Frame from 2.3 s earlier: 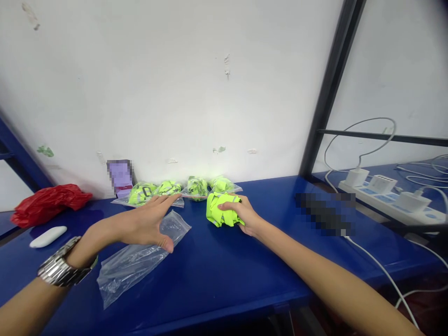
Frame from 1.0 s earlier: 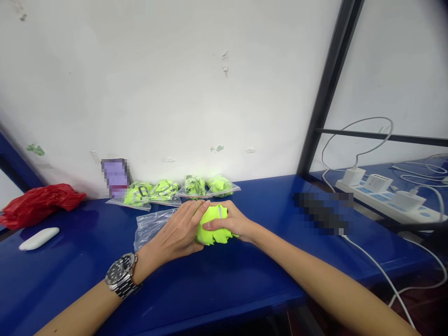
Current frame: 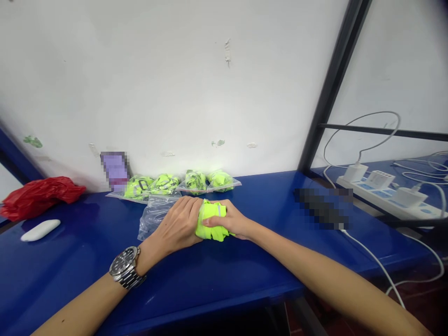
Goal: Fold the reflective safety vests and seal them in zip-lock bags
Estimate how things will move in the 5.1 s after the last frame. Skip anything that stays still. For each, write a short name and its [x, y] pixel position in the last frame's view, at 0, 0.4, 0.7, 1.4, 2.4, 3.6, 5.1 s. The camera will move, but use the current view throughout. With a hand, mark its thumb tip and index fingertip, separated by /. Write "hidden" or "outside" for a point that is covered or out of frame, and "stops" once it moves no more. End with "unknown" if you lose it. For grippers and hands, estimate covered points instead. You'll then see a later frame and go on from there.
neon yellow reflective vest: [212, 221] [210, 228] [206, 217] [196, 218] [188, 209] [181, 214] [208, 206]
clear zip-lock bag: [161, 216] [164, 221] [159, 213] [171, 214] [184, 209] [183, 217] [207, 199]
left hand: [203, 223]/[206, 206] [204, 230]/[212, 208] [198, 223]/[206, 194] [202, 225]/[210, 205] [203, 217]/[202, 194] [212, 228]/[218, 217] [185, 184]/[186, 187]
right hand: [203, 225]/[205, 216] [197, 225]/[207, 224] [197, 216]/[199, 211] [200, 222]/[209, 220] [202, 211]/[209, 201] [211, 217]/[213, 216] [223, 175]/[221, 179]

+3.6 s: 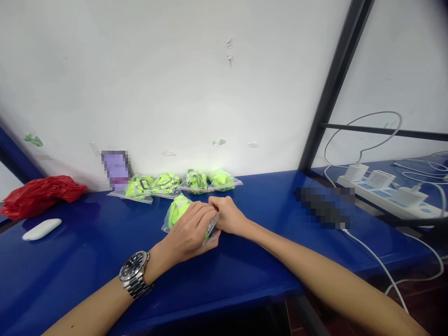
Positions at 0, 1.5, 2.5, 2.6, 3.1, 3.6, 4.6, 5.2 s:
neon yellow reflective vest: [183, 213] [210, 205] [210, 206] [211, 204] [209, 205] [211, 213] [211, 215] [210, 218]
clear zip-lock bag: [186, 217] [210, 198] [210, 200] [211, 200] [209, 200] [211, 209] [211, 212] [210, 214]
left hand: [215, 228]/[221, 216] [189, 183]/[189, 186] [185, 177]/[184, 179] [185, 176]/[184, 176] [181, 178]/[180, 169] [193, 191]/[193, 193] [200, 191]/[198, 195] [201, 192]/[199, 195]
right hand: [213, 216]/[215, 215] [225, 174]/[224, 178] [234, 175]/[231, 173] [235, 175]/[230, 167] [233, 179]/[236, 169] [227, 185]/[227, 188] [221, 188]/[224, 190] [218, 191]/[219, 193]

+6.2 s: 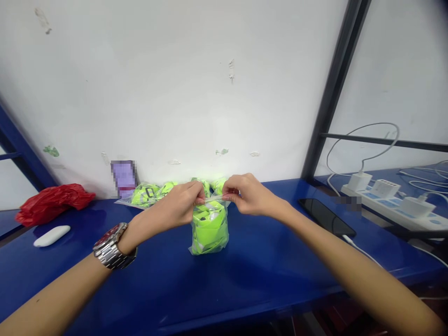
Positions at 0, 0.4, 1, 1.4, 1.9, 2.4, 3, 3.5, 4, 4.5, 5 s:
neon yellow reflective vest: [209, 230] [210, 231] [222, 227] [262, 176] [247, 183] stops
clear zip-lock bag: [209, 226] [210, 227] [222, 224] [262, 174] [247, 184] stops
neon yellow reflective vest: [145, 194] [145, 194] [145, 194] [145, 194] [148, 191] [153, 188] [204, 208] [198, 211] [196, 208] [196, 212] [199, 217]
clear zip-lock bag: [140, 197] [140, 197] [140, 197] [140, 197] [147, 195] [150, 193] [205, 214] [199, 214] [202, 209] [202, 214] [204, 218]
left hand: [196, 200]/[200, 203] [208, 200]/[207, 203] [212, 200]/[213, 202] [148, 198]/[148, 198] [132, 207]/[144, 204] [146, 191]/[142, 193] [212, 225]/[214, 232] [189, 215]/[186, 225] [179, 203]/[181, 207] [183, 205]/[179, 216] [183, 209]/[182, 221]
right hand: [229, 197]/[229, 202] [232, 199]/[231, 204] [222, 207]/[223, 207] [270, 172]/[267, 172] [262, 195]/[257, 194] [230, 196]/[234, 204] [211, 221]/[216, 230] [220, 219]/[227, 223] [221, 206]/[224, 208] [215, 211]/[214, 213] [212, 216]/[209, 211]

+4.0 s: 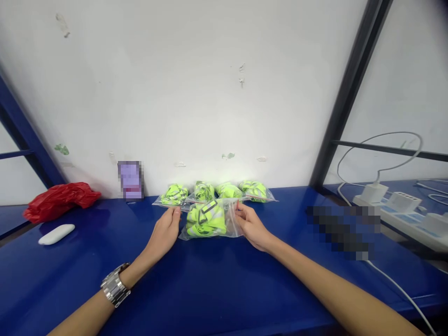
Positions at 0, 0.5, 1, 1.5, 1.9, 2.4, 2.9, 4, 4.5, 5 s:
neon yellow reflective vest: [206, 219] [206, 225] [211, 231] [210, 226] [238, 222] [236, 222] [236, 224] [234, 229] [217, 239] [204, 250]
clear zip-lock bag: [210, 218] [210, 224] [213, 230] [210, 226] [169, 213] [169, 231] [142, 218] stops
left hand: [184, 208]/[186, 212] [188, 210]/[183, 222] [189, 214]/[187, 227] [181, 209]/[180, 220] [145, 201]/[147, 210] [170, 227]/[164, 215] [129, 228]/[143, 224] [187, 225]/[178, 225] [184, 205]/[177, 205] [189, 207]/[178, 215]
right hand: [228, 214]/[230, 215] [222, 219]/[220, 220] [219, 225]/[215, 219] [225, 221]/[222, 215] [252, 202]/[249, 204] [246, 200]/[247, 206] [246, 200]/[244, 204] [270, 186]/[263, 194] [230, 237]/[232, 232] [234, 259]/[223, 241]

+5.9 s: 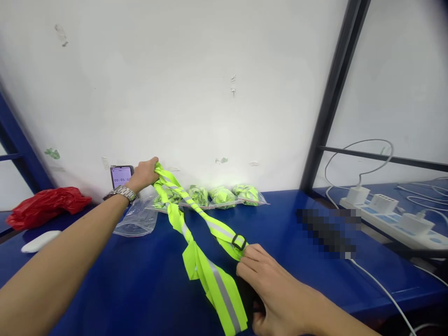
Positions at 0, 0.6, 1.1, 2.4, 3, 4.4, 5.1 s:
neon yellow reflective vest: [203, 245] [199, 217] [196, 220] [201, 209] [196, 219] [196, 222] [193, 218]
left hand: [158, 176]/[160, 168] [198, 187]/[194, 172] [191, 206]/[200, 192] [207, 239]/[212, 226] [195, 243]/[190, 240] [204, 246]/[208, 225] [195, 237]/[196, 216]
right hand: [260, 311]/[252, 293] [210, 259]/[211, 242] [210, 250]/[210, 233] [219, 240]/[221, 231] [216, 236]/[221, 227] [221, 238]/[221, 232] [227, 235]/[222, 214]

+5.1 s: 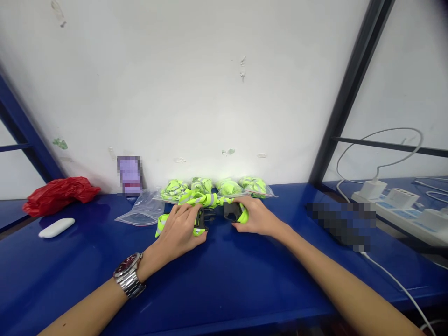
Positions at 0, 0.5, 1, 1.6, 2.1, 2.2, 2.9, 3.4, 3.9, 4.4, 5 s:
neon yellow reflective vest: [201, 208] [201, 212] [198, 212] [201, 208] [193, 201] [191, 200] [215, 210] [215, 210] [215, 208] [213, 210] [212, 217]
left hand: [204, 227]/[204, 207] [207, 229]/[207, 200] [218, 233]/[218, 206] [211, 214]/[214, 212] [200, 206]/[193, 202] [198, 204]/[191, 199] [212, 225]/[218, 226] [230, 237]/[234, 221] [223, 229]/[228, 219] [214, 229]/[221, 232] [212, 234]/[219, 237]
right hand: [236, 226]/[230, 205] [230, 235]/[225, 210] [224, 232]/[219, 208] [225, 229]/[223, 213] [217, 254]/[222, 252] [212, 253]/[220, 255] [230, 228]/[229, 237] [207, 263]/[205, 245] [203, 273]/[205, 237] [216, 256]/[222, 244] [207, 227]/[214, 193]

